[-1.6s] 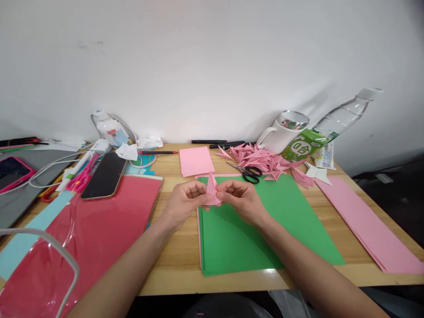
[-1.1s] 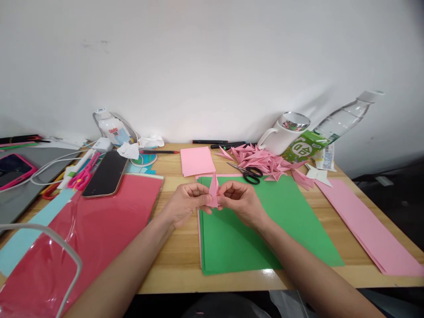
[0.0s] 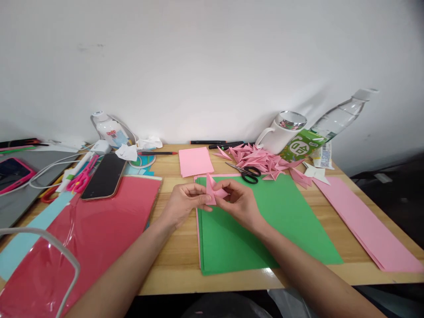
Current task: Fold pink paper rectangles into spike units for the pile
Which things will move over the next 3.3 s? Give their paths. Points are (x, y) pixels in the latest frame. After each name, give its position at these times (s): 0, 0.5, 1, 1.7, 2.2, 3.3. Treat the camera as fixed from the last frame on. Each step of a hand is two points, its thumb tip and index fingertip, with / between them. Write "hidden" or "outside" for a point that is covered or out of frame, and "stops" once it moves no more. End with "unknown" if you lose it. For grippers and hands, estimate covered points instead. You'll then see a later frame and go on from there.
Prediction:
left hand: (216, 199)/(212, 196) (215, 196)/(211, 194) (216, 193)/(214, 194) (213, 190)/(211, 187) (209, 192)/(203, 186) (214, 194)/(211, 195)
right hand: (213, 198)/(215, 192) (212, 197)/(213, 193) (213, 194)/(214, 196) (213, 194)/(216, 187) (217, 187)/(215, 185) (206, 200)/(210, 199)

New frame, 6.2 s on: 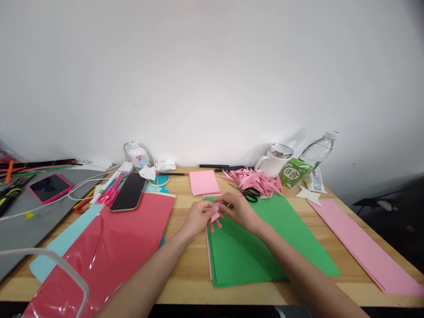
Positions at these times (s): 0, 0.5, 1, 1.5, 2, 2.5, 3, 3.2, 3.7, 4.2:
pink square paper sheet: (204, 182) (204, 182) (204, 182) (203, 182) (199, 194) (212, 204) (213, 203) (214, 202) stops
left hand: (223, 207)/(220, 212) (197, 193)/(199, 194) (189, 195)/(194, 194) (199, 191)/(207, 195) (178, 184)/(200, 182) (204, 187)/(219, 194) (217, 200)/(213, 197) (215, 198)/(212, 197) stops
right hand: (217, 204)/(213, 204) (261, 166)/(260, 161) (212, 192)/(210, 194) (211, 186)/(212, 190) (216, 204)/(210, 204) (219, 198)/(220, 203) (219, 206)/(219, 193) (220, 203)/(221, 195) (221, 202)/(224, 198) (223, 201)/(224, 199)

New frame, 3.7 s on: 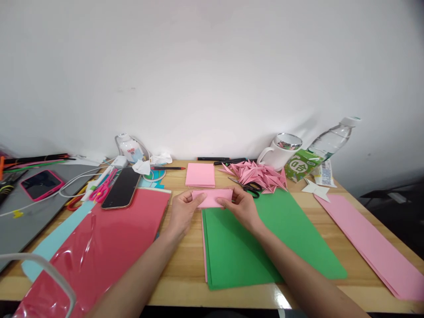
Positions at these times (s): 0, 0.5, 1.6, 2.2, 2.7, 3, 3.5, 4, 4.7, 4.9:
pink square paper sheet: (213, 198) (213, 198) (212, 199) (213, 199) (214, 199) (214, 199) (214, 199) (224, 206) (234, 227) (233, 233)
left hand: (209, 195)/(206, 194) (209, 196)/(208, 193) (209, 196)/(209, 192) (210, 196)/(208, 192) (209, 195)/(207, 191) (209, 195)/(208, 192) (210, 195)/(208, 193) (215, 204)/(215, 203) (221, 225)/(216, 233) (219, 233)/(213, 241)
right hand: (217, 201)/(221, 196) (220, 199)/(222, 196) (223, 193)/(224, 195) (223, 193)/(223, 195) (225, 193)/(225, 195) (225, 192)/(227, 197) (224, 192)/(227, 198) (237, 201)/(236, 202) (254, 228)/(243, 224) (253, 236)/(243, 233)

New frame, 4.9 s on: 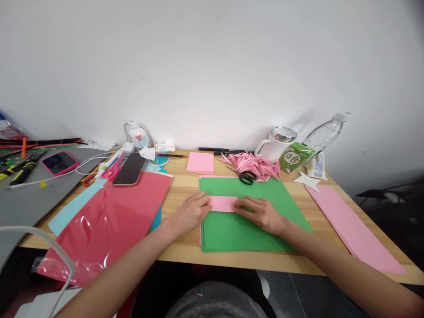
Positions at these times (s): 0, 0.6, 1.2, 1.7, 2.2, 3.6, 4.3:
pink square paper sheet: (223, 204) (221, 206) (220, 205) (213, 203) (216, 203) (219, 206) (221, 202)
left hand: (212, 208)/(207, 216) (207, 220)/(207, 222) (224, 219)/(219, 219) (225, 226)/(220, 208) (223, 223)/(220, 212) (227, 222)/(215, 201) (220, 218)/(215, 192)
right hand: (242, 212)/(234, 211) (245, 216)/(235, 217) (235, 207)/(230, 208) (224, 215)/(214, 201) (225, 210)/(217, 203) (229, 212)/(218, 203) (226, 202)/(230, 205)

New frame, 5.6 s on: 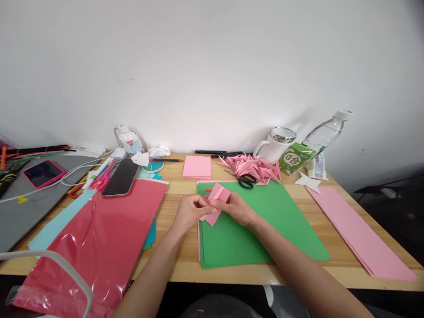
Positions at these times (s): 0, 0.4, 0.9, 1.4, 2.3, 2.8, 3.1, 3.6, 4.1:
pink square paper sheet: (216, 204) (214, 201) (212, 204) (202, 193) (208, 189) (206, 191) (208, 193) stops
left hand: (219, 210)/(208, 213) (209, 200)/(207, 192) (210, 204)/(210, 198) (198, 197)/(197, 192) (208, 193)/(205, 188) (207, 193)/(204, 188) (210, 195)/(205, 189) (209, 195)/(203, 192) (208, 194)/(202, 192)
right hand: (211, 203)/(205, 191) (214, 201)/(209, 195) (215, 207)/(210, 200) (220, 198)/(217, 184) (215, 198)/(215, 199) (216, 196)/(220, 182) (216, 196)/(219, 190) (215, 198)/(216, 195) (215, 198)/(218, 198)

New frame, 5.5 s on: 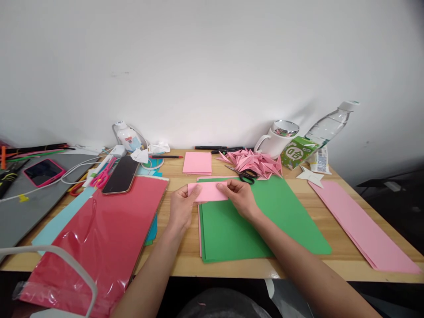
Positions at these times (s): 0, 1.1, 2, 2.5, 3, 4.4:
pink square paper sheet: (208, 192) (208, 192) (213, 197) (218, 206) (221, 206) (222, 206)
left hand: (204, 185)/(204, 186) (204, 185)/(203, 186) (207, 191)/(207, 195) (208, 204)/(207, 210) (209, 204)/(212, 213) (221, 215)/(216, 209)
right hand: (218, 187)/(224, 193) (219, 186)/(222, 192) (218, 190)/(221, 194) (227, 197)/(226, 200) (227, 197)/(224, 198) (237, 206)/(239, 213)

